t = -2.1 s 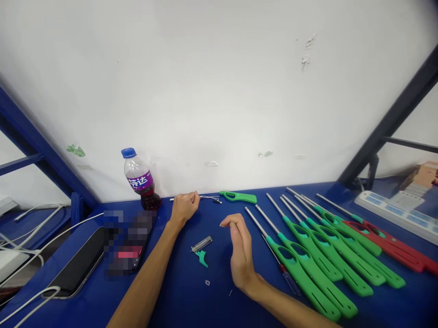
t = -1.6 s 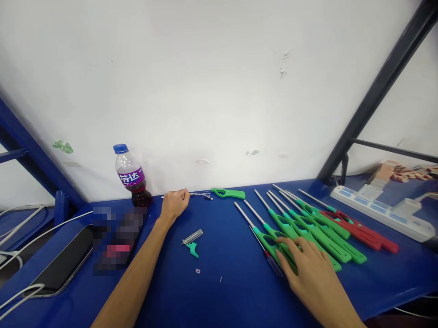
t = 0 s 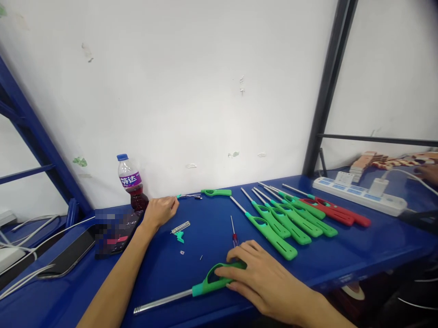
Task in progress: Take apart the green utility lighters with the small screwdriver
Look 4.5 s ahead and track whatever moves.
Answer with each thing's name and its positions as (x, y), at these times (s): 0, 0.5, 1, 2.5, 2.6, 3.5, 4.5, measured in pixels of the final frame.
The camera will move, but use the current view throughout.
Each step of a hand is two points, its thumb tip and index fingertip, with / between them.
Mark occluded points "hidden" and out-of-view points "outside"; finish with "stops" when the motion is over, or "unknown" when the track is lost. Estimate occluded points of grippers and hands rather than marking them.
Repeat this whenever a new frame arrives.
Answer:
small screwdriver with purple-red handle: (234, 236) (234, 235) (237, 236) (269, 240) (268, 241) (253, 235) (249, 239)
right hand: (230, 281)/(216, 274) (235, 245)/(231, 248) (239, 239)/(238, 253) (281, 229)/(271, 225) (279, 231)/(269, 226) (251, 232)/(243, 218) (245, 244)/(245, 223)

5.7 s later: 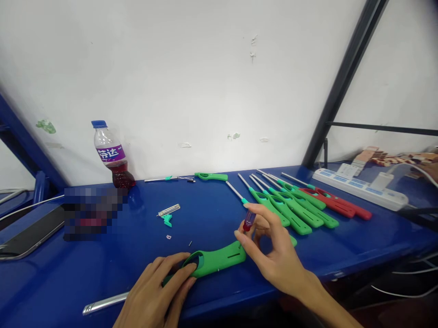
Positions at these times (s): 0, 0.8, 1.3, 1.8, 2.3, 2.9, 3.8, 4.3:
small screwdriver with purple-red handle: (247, 226) (253, 228) (254, 226) (249, 227) (255, 237) (255, 233) (259, 230) (254, 230)
right hand: (241, 235)/(244, 207) (251, 227)/(256, 213) (254, 225)/(257, 213) (255, 227)/(252, 218) (250, 237)/(258, 230) (258, 231)/(258, 223) (255, 229)/(258, 216) (259, 232)/(255, 211)

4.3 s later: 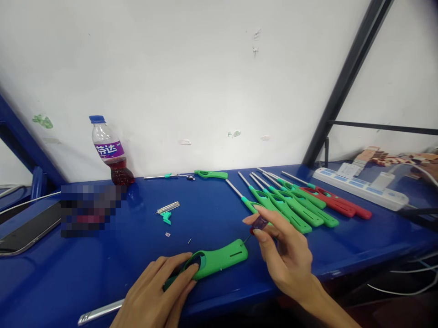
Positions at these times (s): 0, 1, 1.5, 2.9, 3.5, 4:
right hand: (258, 230)/(256, 209) (264, 226)/(257, 209) (267, 231)/(263, 213) (261, 226)/(262, 198) (261, 227)/(265, 200) (254, 229)/(259, 206)

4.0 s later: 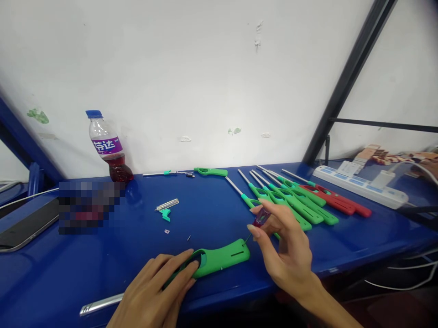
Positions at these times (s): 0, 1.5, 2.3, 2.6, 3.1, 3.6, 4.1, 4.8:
right hand: (254, 226)/(260, 203) (251, 224)/(263, 193) (252, 225)/(263, 202) (254, 225)/(262, 197) (252, 227)/(264, 202) (257, 229)/(267, 211) (258, 228)/(275, 217) (254, 228)/(269, 214)

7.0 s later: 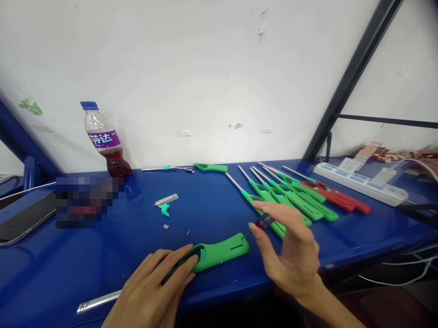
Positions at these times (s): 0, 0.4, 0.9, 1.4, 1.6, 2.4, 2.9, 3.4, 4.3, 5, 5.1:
small screwdriver with purple-red handle: (258, 225) (255, 223) (255, 221) (254, 208) (257, 214) (261, 215) (262, 214) (266, 226) (236, 217) (227, 211) (235, 231)
tiny silver screw: hidden hidden hidden (245, 237) (245, 237) (245, 237) (245, 237) (243, 232) (221, 225) (180, 211) (180, 211)
left hand: (184, 273)/(198, 257) (182, 272)/(198, 256) (182, 273)/(199, 257) (182, 271)/(199, 257) (181, 273)/(198, 256) (181, 273)/(199, 257) (184, 272)/(201, 256) (180, 273)/(200, 256) (178, 271)/(200, 257) stops
right hand: (255, 226)/(270, 210) (256, 224)/(268, 208) (254, 226)/(265, 207) (254, 216)/(265, 185) (250, 219)/(269, 190) (256, 220)/(273, 193) (259, 220)/(273, 191) (245, 229)/(246, 229) (223, 219)/(223, 221) (200, 212)/(212, 225) (210, 246)/(226, 250)

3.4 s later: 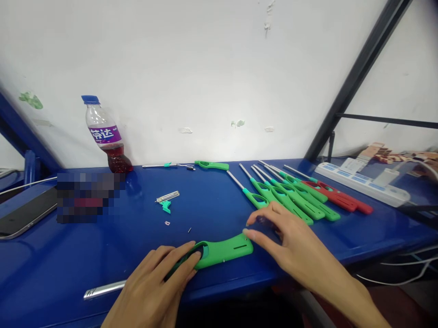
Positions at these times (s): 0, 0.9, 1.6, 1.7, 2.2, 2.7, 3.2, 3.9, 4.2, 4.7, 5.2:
green utility lighter: (208, 254) (207, 254) (206, 256) (205, 252) (216, 257) (219, 261) (215, 260) (211, 254) stops
small screwdriver with purple-red handle: (268, 224) (238, 215) (229, 208) (237, 229) (252, 228) (267, 254) (273, 260) (262, 256) stops
tiny silver screw: (245, 231) (222, 223) (182, 208) stops
left hand: (181, 270)/(201, 253) (179, 268)/(201, 254) (176, 269)/(196, 260) (177, 267)/(196, 258) (172, 272)/(189, 255) (160, 283)/(188, 261) (167, 272)/(187, 251) (171, 266)/(185, 241) (172, 263)/(188, 245) (173, 264)/(185, 245) (176, 259)/(186, 247)
right hand: (247, 227)/(247, 227) (225, 217)/(224, 219) (202, 210)/(214, 222) (212, 243)/(228, 247) (232, 269)/(244, 260) (234, 274)/(244, 269) (245, 257)/(231, 246) (238, 255)/(219, 240) (237, 254)/(218, 242) (234, 254)/(219, 244) (235, 255)/(222, 239)

